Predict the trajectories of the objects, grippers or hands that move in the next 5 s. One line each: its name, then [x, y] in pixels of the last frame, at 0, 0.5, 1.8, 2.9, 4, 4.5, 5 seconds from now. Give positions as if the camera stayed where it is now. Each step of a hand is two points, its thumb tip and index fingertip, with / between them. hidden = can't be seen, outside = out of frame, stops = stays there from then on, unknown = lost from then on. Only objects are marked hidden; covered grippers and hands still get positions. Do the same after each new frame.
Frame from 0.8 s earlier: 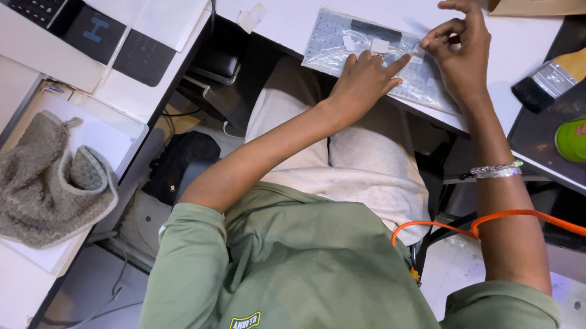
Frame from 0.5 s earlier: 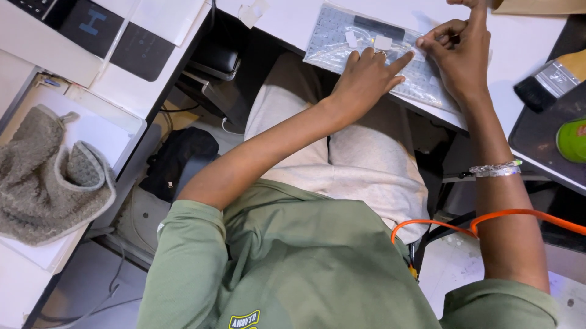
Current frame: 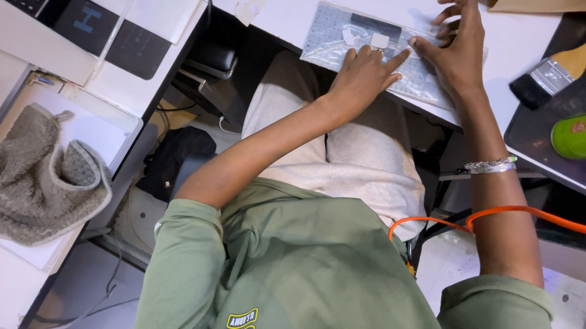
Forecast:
small white tape piece: hidden hidden [468, 73] [467, 82] [454, 88] stops
left hand: [398, 76]/[407, 48] [396, 77]/[407, 45] [424, 108]/[449, 84] [406, 112]/[442, 105] [400, 118]/[443, 105] [398, 109]/[442, 104] [400, 116]/[443, 102]
right hand: [412, 38]/[443, 2] [460, 18]/outside [476, 71]/[478, 49] [477, 81]/[483, 55] [460, 90]/[468, 54] [458, 91]/[486, 61] [456, 91]/[465, 73]

